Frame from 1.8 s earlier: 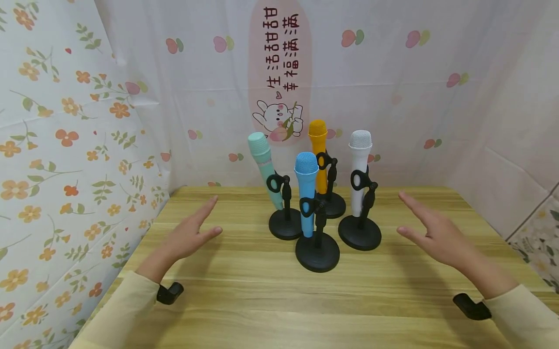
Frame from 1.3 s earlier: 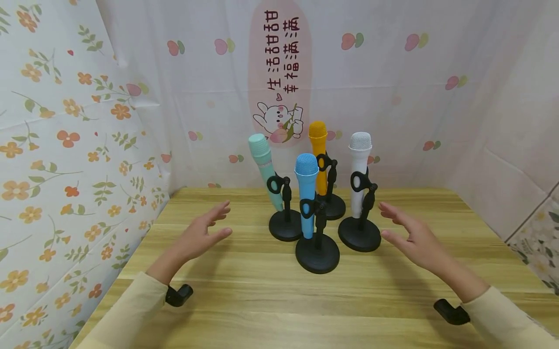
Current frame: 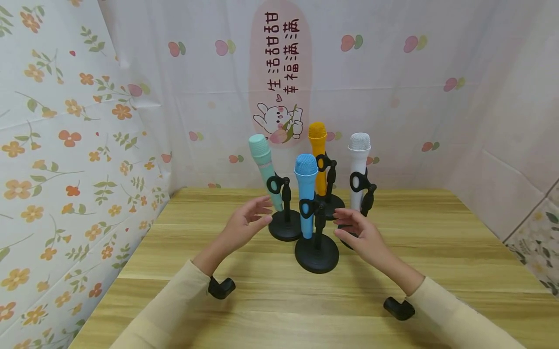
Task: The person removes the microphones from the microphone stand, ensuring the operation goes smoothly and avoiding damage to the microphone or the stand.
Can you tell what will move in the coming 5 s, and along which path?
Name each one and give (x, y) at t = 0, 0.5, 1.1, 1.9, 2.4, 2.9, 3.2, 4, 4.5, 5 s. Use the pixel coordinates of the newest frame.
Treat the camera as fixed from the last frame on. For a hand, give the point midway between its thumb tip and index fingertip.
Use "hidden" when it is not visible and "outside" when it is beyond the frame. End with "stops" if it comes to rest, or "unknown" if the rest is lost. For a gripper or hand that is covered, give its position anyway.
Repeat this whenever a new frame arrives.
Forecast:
blue toy microphone: (307, 193) (307, 193) (307, 193) (307, 193) (307, 193) (305, 195) (303, 199) (298, 208) stops
black microphone stand: (318, 237) (318, 237) (318, 237) (318, 237) (318, 237) (317, 239) (316, 243) (314, 251) stops
left hand: (273, 208) (289, 198) (303, 185) (311, 185) (311, 187) (309, 189) (307, 194) (302, 203) stops
right hand: (339, 222) (331, 220) (325, 217) (322, 217) (323, 217) (323, 219) (322, 223) (319, 231) stops

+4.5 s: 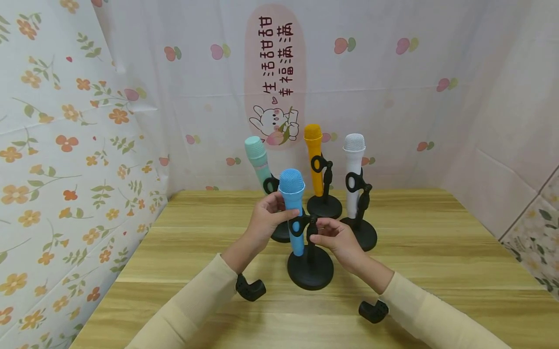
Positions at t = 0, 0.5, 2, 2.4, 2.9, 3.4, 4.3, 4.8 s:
blue toy microphone: (294, 208) (295, 209) (293, 208) (292, 207) (290, 205) (288, 203) (286, 201) (283, 199)
left hand: (299, 204) (299, 203) (295, 200) (293, 198) (291, 196) (289, 194) (284, 190) (280, 187)

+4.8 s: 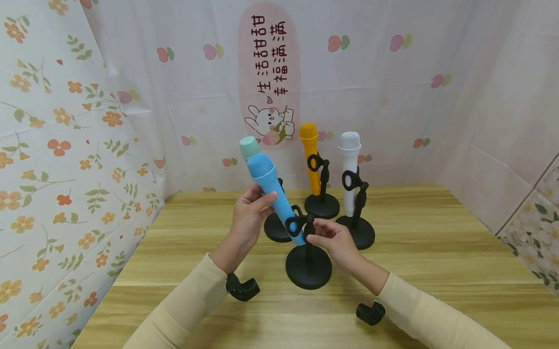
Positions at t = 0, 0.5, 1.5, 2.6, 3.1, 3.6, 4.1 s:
blue toy microphone: (279, 199) (274, 196) (262, 203) (250, 227) (239, 240) (224, 255) (197, 265)
black microphone stand: (308, 250) (309, 251) (308, 249) (308, 249) (308, 248) (302, 243) (282, 238)
left hand: (276, 187) (269, 186) (257, 188) (251, 209) (242, 220) (227, 230) (199, 240)
right hand: (312, 231) (311, 231) (311, 231) (312, 230) (311, 230) (306, 224) (285, 219)

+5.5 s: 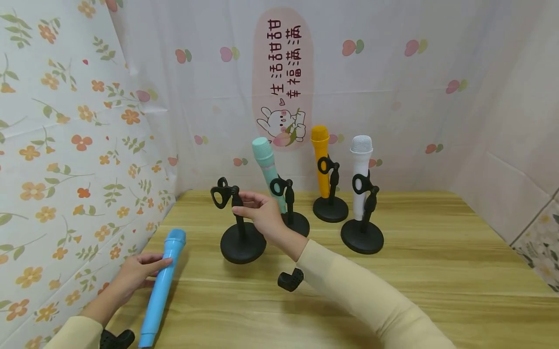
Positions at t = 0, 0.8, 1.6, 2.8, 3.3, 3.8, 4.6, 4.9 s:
black microphone stand: (240, 222) (228, 210) (235, 207) (236, 211) stops
right hand: (237, 201) (224, 188) (231, 187) (233, 191) stops

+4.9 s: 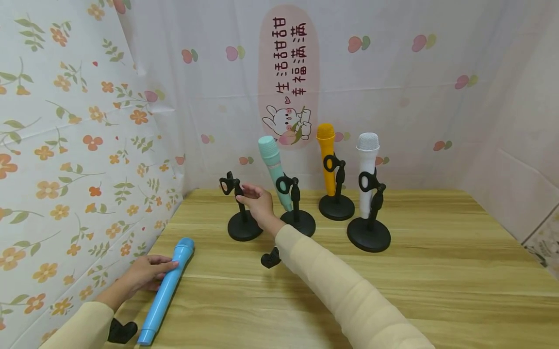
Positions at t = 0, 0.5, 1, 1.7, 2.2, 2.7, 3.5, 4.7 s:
left hand: (176, 264) (173, 259) (172, 247) (193, 230) (217, 223) (236, 216) (259, 195) (273, 165)
right hand: (242, 190) (245, 196) (250, 205) (260, 215) (273, 215) (291, 211) (312, 194) (305, 187)

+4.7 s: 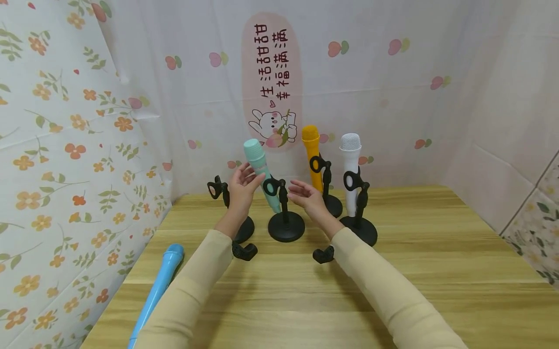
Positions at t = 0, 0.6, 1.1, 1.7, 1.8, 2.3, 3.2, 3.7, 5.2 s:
mint green toy microphone: (264, 175) (263, 175) (263, 175) (264, 175) (264, 175) (267, 175) (278, 183) (280, 188) (284, 202)
black microphone stand: (285, 210) (284, 210) (284, 210) (285, 211) (285, 210) (289, 214) (297, 226) (300, 234) (303, 246)
left hand: (259, 168) (262, 167) (263, 167) (263, 166) (263, 165) (266, 167) (276, 175) (280, 180) (283, 194)
right hand: (293, 188) (286, 192) (286, 193) (286, 192) (286, 192) (290, 195) (302, 207) (306, 214) (308, 228)

